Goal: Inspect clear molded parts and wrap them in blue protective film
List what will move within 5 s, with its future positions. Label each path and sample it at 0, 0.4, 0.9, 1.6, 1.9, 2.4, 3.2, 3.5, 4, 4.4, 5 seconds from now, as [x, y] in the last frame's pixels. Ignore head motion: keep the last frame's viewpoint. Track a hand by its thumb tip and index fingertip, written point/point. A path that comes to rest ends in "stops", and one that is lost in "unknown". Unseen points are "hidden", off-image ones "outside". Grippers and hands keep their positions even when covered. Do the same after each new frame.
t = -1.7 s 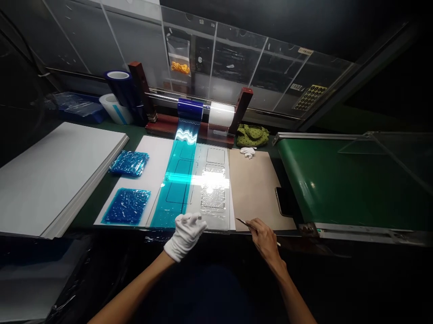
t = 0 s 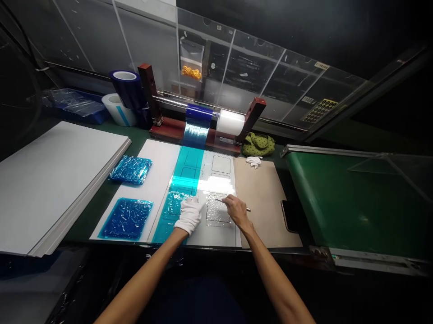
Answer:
slim metal craft knife: [229, 203] [220, 194] [250, 210] [241, 231] [243, 229] [243, 235] [217, 223] [180, 223] [169, 220] [206, 223] [195, 219]
square clear molded part: [218, 211] [218, 211] [218, 211] [218, 209] [213, 205] [185, 174] [186, 179] stops
blue film offcut: [164, 248] [164, 248] [164, 248] [164, 248] [164, 248] [164, 248] [164, 248] [164, 248] [158, 249] [161, 251] [78, 243]
right hand: [228, 202]/[222, 202] [216, 194]/[212, 197] [251, 209]/[246, 209] [240, 233]/[236, 232] [245, 232]/[241, 231] [245, 239]/[241, 238] [223, 229]/[211, 220] [187, 223]/[174, 221] [174, 219]/[162, 220] [215, 223]/[201, 222] [204, 223]/[193, 216]

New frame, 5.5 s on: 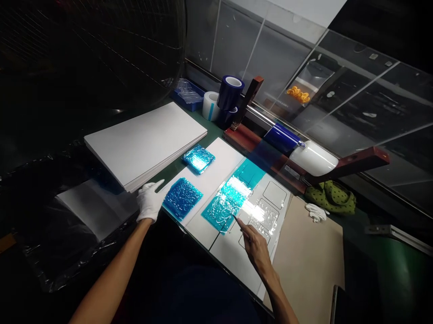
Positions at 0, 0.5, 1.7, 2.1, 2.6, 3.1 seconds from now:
slim metal craft knife: [240, 222] [227, 196] [238, 235] [239, 239] [244, 221] [227, 200]
square clear molded part: [221, 212] [221, 212] [221, 212] [221, 213] [213, 219] [211, 218]
left hand: [171, 188]/[165, 182] [217, 207]/[215, 198] [207, 227]/[208, 229] [211, 218]/[212, 220] [205, 219]/[199, 227] [203, 219]/[199, 227]
right hand: [247, 233]/[238, 218] [234, 200]/[224, 193] [241, 243]/[234, 230] [243, 248]/[238, 234] [248, 231]/[243, 219] [232, 204]/[226, 198]

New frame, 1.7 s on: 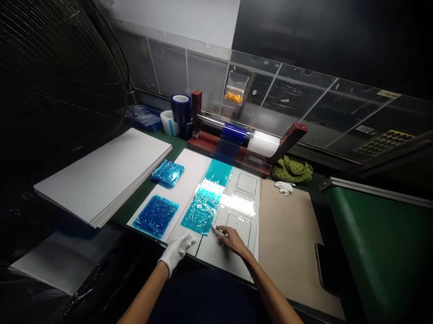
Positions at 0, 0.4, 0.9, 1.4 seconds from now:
slim metal craft knife: [219, 231] [218, 234] [220, 216] [201, 202]
square clear molded part: [200, 214] [199, 216] [190, 223] [188, 224]
left hand: [188, 234]/[191, 236] [191, 224]/[192, 227] [183, 226]/[179, 236] [182, 227]/[178, 237]
right hand: [223, 238]/[215, 228] [223, 240]/[218, 229] [225, 224]/[219, 214] [206, 204]/[201, 201]

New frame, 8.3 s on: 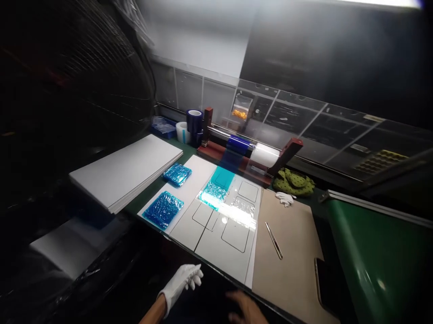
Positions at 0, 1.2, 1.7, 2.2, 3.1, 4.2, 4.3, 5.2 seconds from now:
slim metal craft knife: [273, 240] [273, 240] [273, 240] [273, 240] [273, 240] [273, 240] [273, 240] [276, 230]
stack of large blue-wrapped parts: [162, 210] [158, 212] [196, 227] [197, 220] [200, 225] [182, 214] [172, 210] [162, 205]
left hand: [200, 260]/[201, 275] [152, 227]/[154, 222] [197, 231]/[198, 212] [194, 220]/[193, 204] [199, 228]/[202, 213] [179, 203]/[181, 202] [169, 198]/[171, 199] [220, 212]/[219, 200]
right hand: [230, 304]/[228, 290] [162, 211]/[166, 205] [205, 236]/[205, 213] [201, 223]/[204, 220] [200, 237]/[213, 220] [218, 232]/[223, 224] [227, 236]/[229, 231] [278, 240]/[276, 236]

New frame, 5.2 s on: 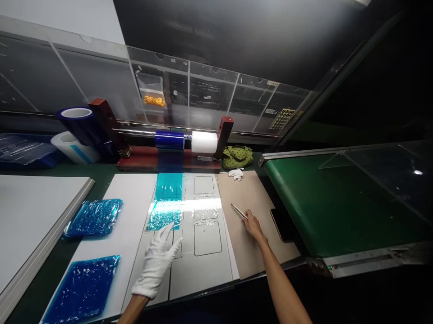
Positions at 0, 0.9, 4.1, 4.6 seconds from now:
slim metal craft knife: [240, 212] [233, 215] [238, 242] [238, 242]
clear film strip: [206, 210] [206, 215] [196, 304] [196, 304]
left hand: [180, 239]/[174, 223] [211, 223]/[210, 205] unknown
right hand: [245, 219]/[242, 215] [234, 219]/[235, 225] unknown

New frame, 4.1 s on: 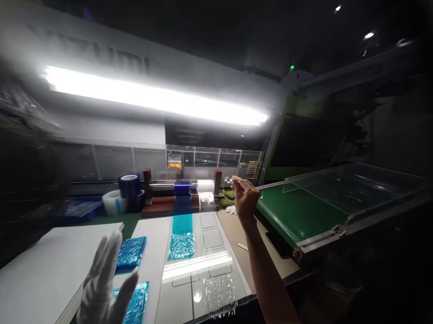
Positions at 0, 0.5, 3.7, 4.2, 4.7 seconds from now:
clear molded parts on a sprue: [227, 183] [191, 160] [154, 203] [184, 183] [166, 229]
right hand: [234, 180]/[231, 177] [211, 162]/[206, 152] [177, 221]/[160, 216] [206, 191]/[195, 184] [180, 227]/[175, 227]

